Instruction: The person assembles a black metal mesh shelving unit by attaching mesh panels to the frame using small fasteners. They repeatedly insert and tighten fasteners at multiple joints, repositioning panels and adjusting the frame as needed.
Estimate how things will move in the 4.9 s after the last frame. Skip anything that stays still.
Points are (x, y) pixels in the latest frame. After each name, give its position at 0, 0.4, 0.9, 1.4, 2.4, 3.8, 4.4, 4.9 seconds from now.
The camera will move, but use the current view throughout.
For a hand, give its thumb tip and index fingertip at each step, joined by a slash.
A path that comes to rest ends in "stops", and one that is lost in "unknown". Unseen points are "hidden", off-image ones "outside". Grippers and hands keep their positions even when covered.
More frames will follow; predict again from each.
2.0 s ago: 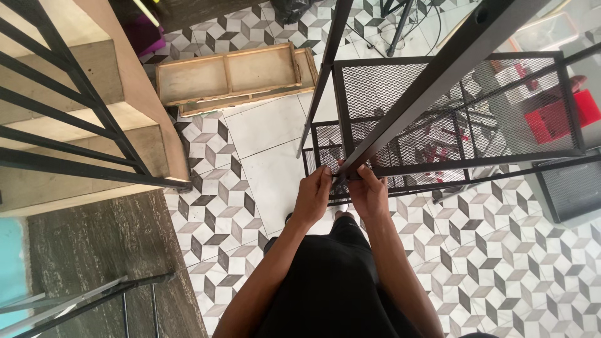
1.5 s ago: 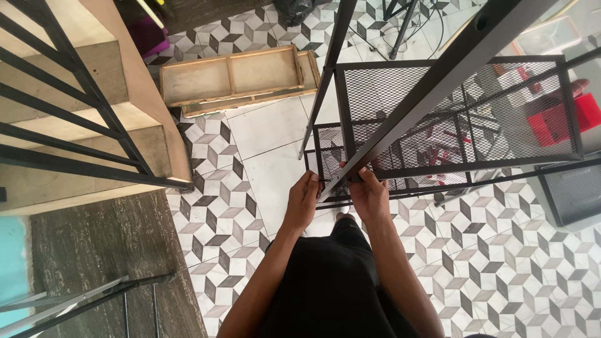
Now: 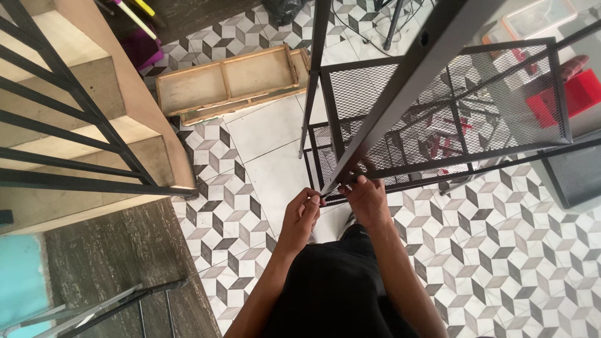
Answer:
small silver hex key: (315, 198) hidden hidden hidden hidden (566, 160) (566, 183) (549, 251)
small black bolt: (322, 198) (344, 216) (405, 241) (506, 258) outside hidden hidden hidden
left hand: (318, 196)/(323, 206) (337, 217)/(341, 222) (401, 245)/(404, 241) (491, 255)/(504, 262) outside (567, 159)/(573, 161) (571, 184)/(568, 181) (551, 250)/(546, 250)
right hand: (361, 177)/(357, 165) (347, 221)/(339, 209) (410, 248)/(408, 242) (517, 262)/(512, 257) outside (588, 118)/(582, 117) (598, 176)/(592, 178) (558, 250)/(552, 248)

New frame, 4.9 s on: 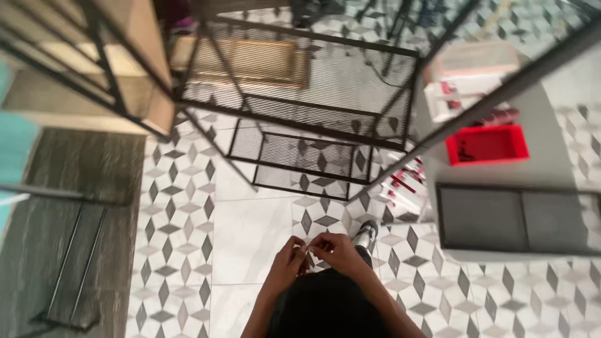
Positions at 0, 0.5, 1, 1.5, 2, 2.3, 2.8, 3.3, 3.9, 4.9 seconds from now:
black metal mesh shelf panel: (300, 84) (300, 84) (300, 84) (300, 84) (300, 84) (300, 84) (300, 84) (278, 88) (277, 86) (281, 80)
small silver hex key: (305, 250) hidden hidden hidden hidden hidden (173, 40) (163, 34) (159, 34) (157, 26)
left hand: (304, 248)/(305, 249) (219, 273)/(226, 271) (168, 197)/(174, 198) (133, 99)/(140, 103) (138, 66)/(144, 70) (150, 49)/(155, 54) (167, 28)/(174, 32) (162, 21)/(167, 26) (162, 20)/(166, 25) (160, 12)/(162, 24)
right hand: (311, 250)/(311, 250) (238, 242)/(232, 241) (200, 133)/(193, 132) (195, 66)/(190, 65) (187, 29)/(187, 24) (185, 27)/(194, 34) (185, 16)/(193, 25) (179, 14)/(184, 26) (178, 6)/(183, 24) (179, 3)/(185, 18)

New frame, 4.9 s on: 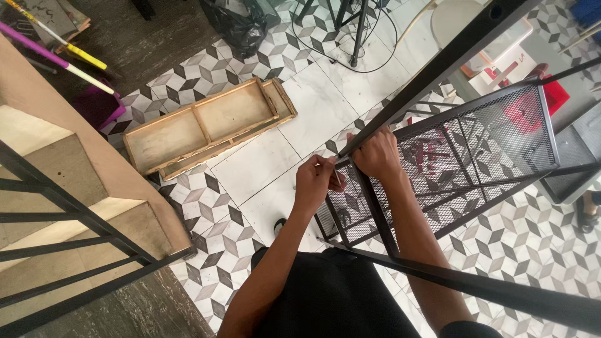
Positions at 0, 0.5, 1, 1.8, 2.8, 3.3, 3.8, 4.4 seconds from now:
black metal mesh shelf panel: (460, 160) (461, 164) (453, 163) (449, 159) (438, 156) stops
small silver hex key: (335, 176) (336, 174) (335, 176) (331, 170) (320, 164) (326, 170) (331, 172) (331, 171)
left hand: (332, 158)/(334, 169) (333, 156)/(337, 169) (329, 169)/(334, 164) (339, 187)/(338, 176) (320, 157)/(317, 150) (335, 167)/(321, 171) (325, 163)/(337, 179) (344, 175)/(332, 169)
right hand: (350, 135)/(355, 148) (350, 137)/(353, 149) (348, 138)/(358, 156) (348, 139)/(354, 155) (355, 140)/(360, 159) (355, 139)/(361, 161) (355, 140)/(360, 160) (355, 140)/(356, 160)

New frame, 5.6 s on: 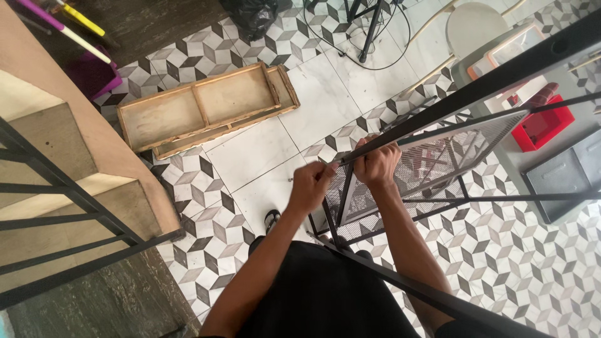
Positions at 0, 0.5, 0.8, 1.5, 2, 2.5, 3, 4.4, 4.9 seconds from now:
black metal mesh shelf panel: (439, 162) (440, 162) (439, 160) (433, 161) (430, 161) (431, 154) (439, 152) (446, 146) (447, 141)
small silver hex key: (332, 166) (337, 175) (329, 169) (330, 161) (323, 169) (327, 162) (322, 171) (326, 152) (335, 177)
left hand: (337, 165)/(328, 182) (330, 160)/(343, 183) (341, 183)/(333, 163) (325, 145)/(321, 141) (332, 171)/(324, 159) (333, 162)/(329, 157) (333, 164)/(332, 162) (326, 137)/(325, 138) (335, 181)/(343, 171)
right hand: (362, 140)/(363, 162) (360, 138)/(359, 157) (359, 140)/(359, 157) (361, 143)/(360, 162) (359, 143)/(359, 158) (346, 178)/(349, 156) (343, 174)/(348, 158) (346, 178)/(355, 163) (347, 178)/(355, 164)

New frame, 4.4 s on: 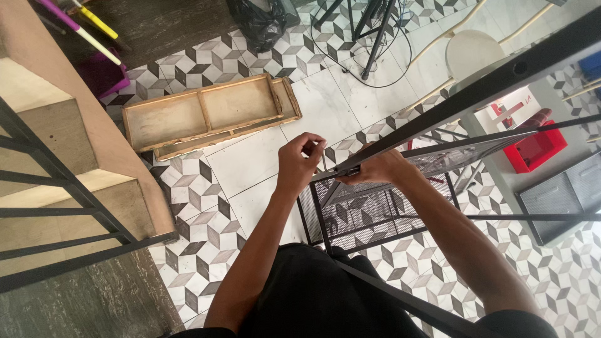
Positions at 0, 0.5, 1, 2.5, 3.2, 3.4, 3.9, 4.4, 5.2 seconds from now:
black metal mesh shelf panel: (441, 160) (442, 155) (442, 157) (444, 153) (440, 153) (441, 153) (440, 153) (440, 154) (422, 159)
small silver hex key: (324, 160) (332, 183) (326, 175) (330, 185) (328, 189) (328, 183) (326, 177) (321, 177) (319, 170)
left hand: (324, 145)/(324, 146) (332, 187)/(339, 178) (335, 170)/(336, 167) (329, 194)/(340, 191) (329, 201)/(339, 198) (327, 186)/(340, 175) (327, 168)/(329, 167) (331, 180)/(329, 172) (326, 170)/(329, 169)
right hand: (343, 187)/(352, 173) (344, 186)/(353, 173) (345, 187)/(351, 176) (344, 188)/(348, 177) (343, 185)/(352, 176) (343, 187)/(349, 175) (344, 187)/(350, 178) (342, 188)/(350, 178) (335, 187)/(334, 168)

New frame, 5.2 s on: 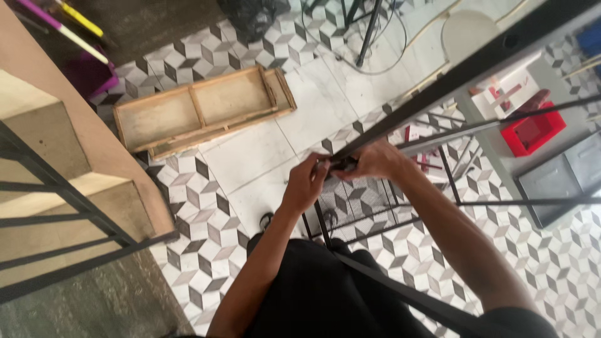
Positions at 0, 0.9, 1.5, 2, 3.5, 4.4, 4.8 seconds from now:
black metal mesh shelf panel: (427, 148) (420, 185) (428, 238) (406, 307) outside outside outside
small silver hex key: (320, 162) (307, 167) (315, 199) (336, 319) (528, 298) outside (558, 168)
small black bolt: (326, 161) (324, 191) (323, 211) outside (540, 306) outside (569, 165)
left hand: (327, 163)/(330, 161) (320, 162)/(316, 176) (318, 207)/(315, 211) (339, 329)/(336, 332) (542, 314)/(526, 308) outside (572, 170)/(557, 170)
right hand: (337, 179)/(336, 160) (372, 170)/(385, 173) (460, 227)/(466, 236) (436, 323)/(442, 325) outside outside outside

